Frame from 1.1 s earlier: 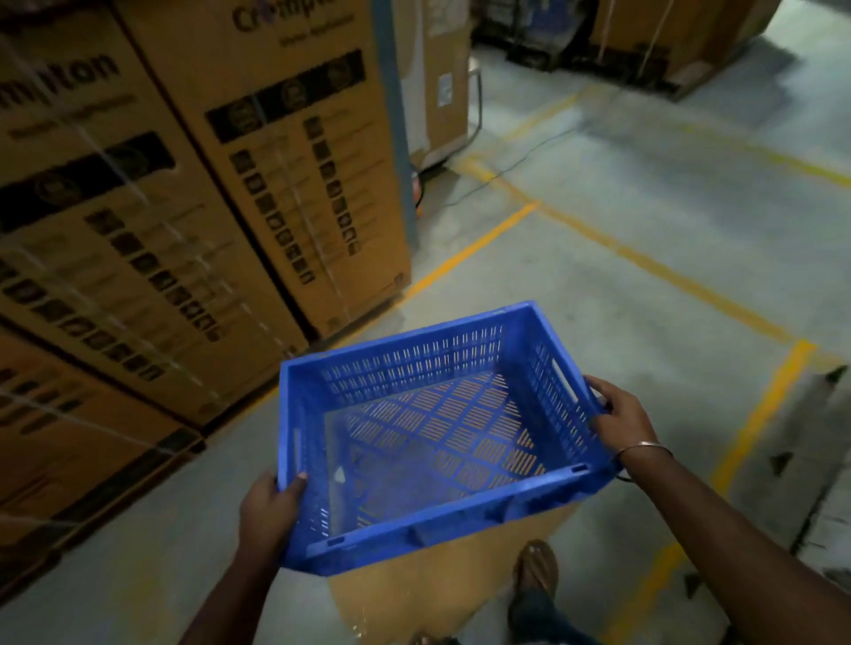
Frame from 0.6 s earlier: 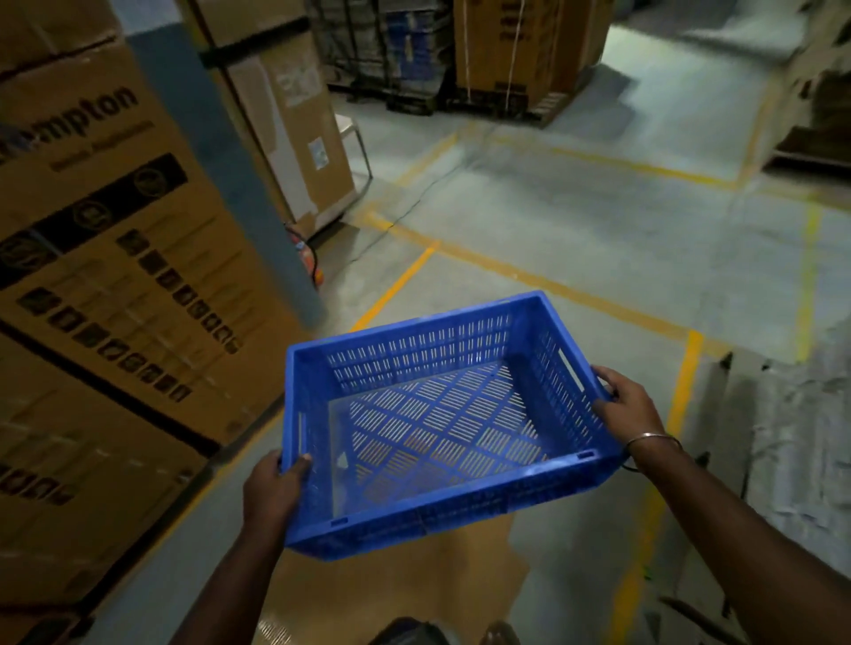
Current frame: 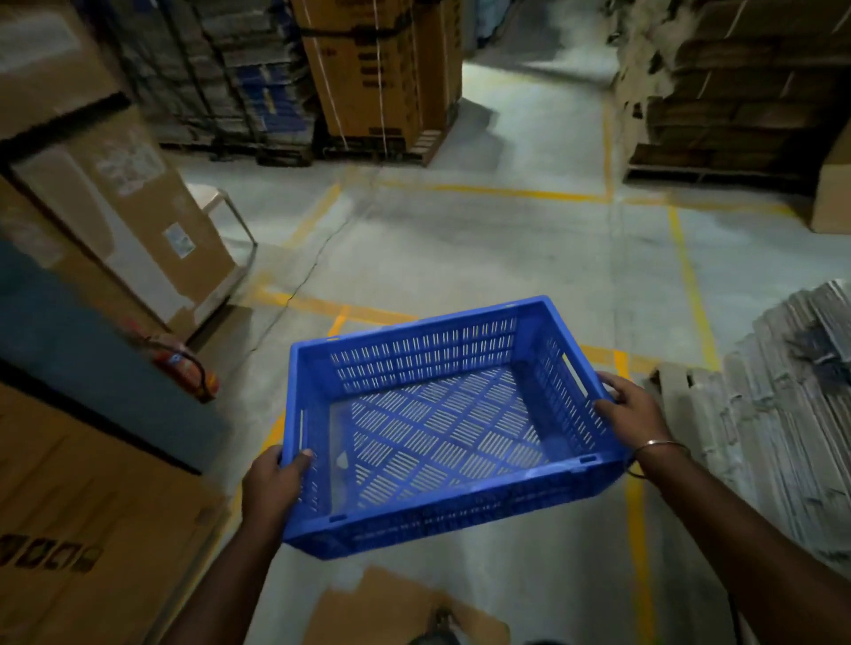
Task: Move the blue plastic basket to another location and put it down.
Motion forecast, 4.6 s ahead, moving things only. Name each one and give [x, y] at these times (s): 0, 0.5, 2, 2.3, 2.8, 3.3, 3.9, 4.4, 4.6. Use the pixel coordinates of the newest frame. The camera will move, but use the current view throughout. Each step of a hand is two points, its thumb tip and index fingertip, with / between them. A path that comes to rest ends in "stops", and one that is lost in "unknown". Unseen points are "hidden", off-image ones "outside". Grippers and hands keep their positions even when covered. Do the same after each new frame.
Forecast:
blue plastic basket: [445, 423] [516, 291] [738, 114] [773, 107] [844, 77] outside outside outside outside
left hand: [308, 455]/[304, 464] [414, 287]/[409, 293] [672, 94]/[661, 104] [706, 91]/[700, 96] [789, 57]/[777, 66] outside outside outside outside
right hand: [597, 410]/[591, 376] [642, 305]/[644, 284] [831, 141]/[844, 131] outside outside outside outside outside outside

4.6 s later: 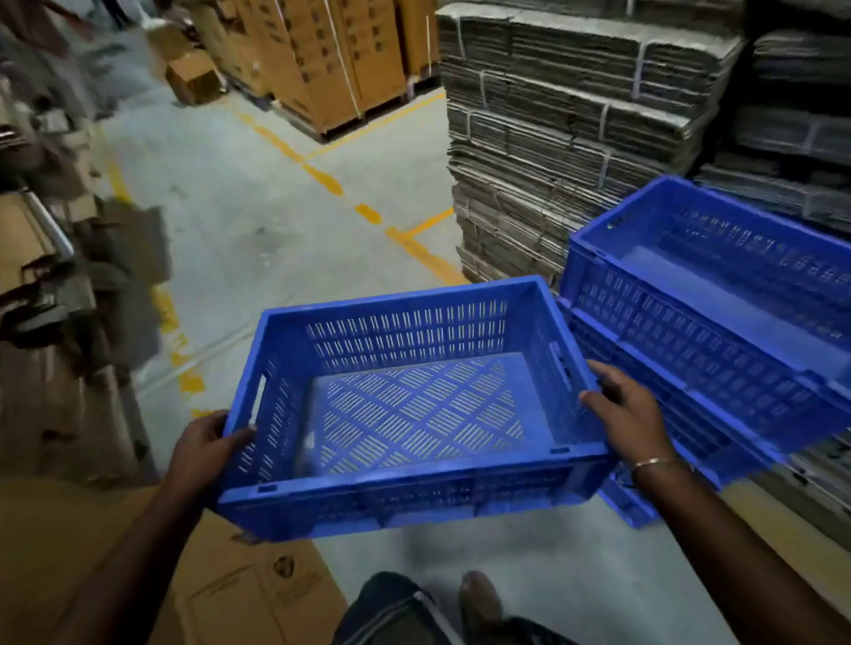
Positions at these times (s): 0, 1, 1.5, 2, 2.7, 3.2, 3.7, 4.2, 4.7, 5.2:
blue plastic basket: [416, 407] [513, 253] [699, 215] [804, 175] [793, 181] [792, 172] [793, 172] [791, 172] [795, 175] [794, 180]
left hand: [256, 432]/[253, 428] [383, 196]/[395, 175] [528, 155]/[539, 137] [626, 126]/[635, 108] [638, 137]/[649, 120] [636, 133]/[645, 125] [634, 134]/[643, 127] [629, 140]/[641, 129] [627, 141]/[637, 131] [624, 135]/[636, 130]
right hand: [583, 393]/[580, 363] [737, 418]/[811, 364] outside outside outside outside outside outside outside outside

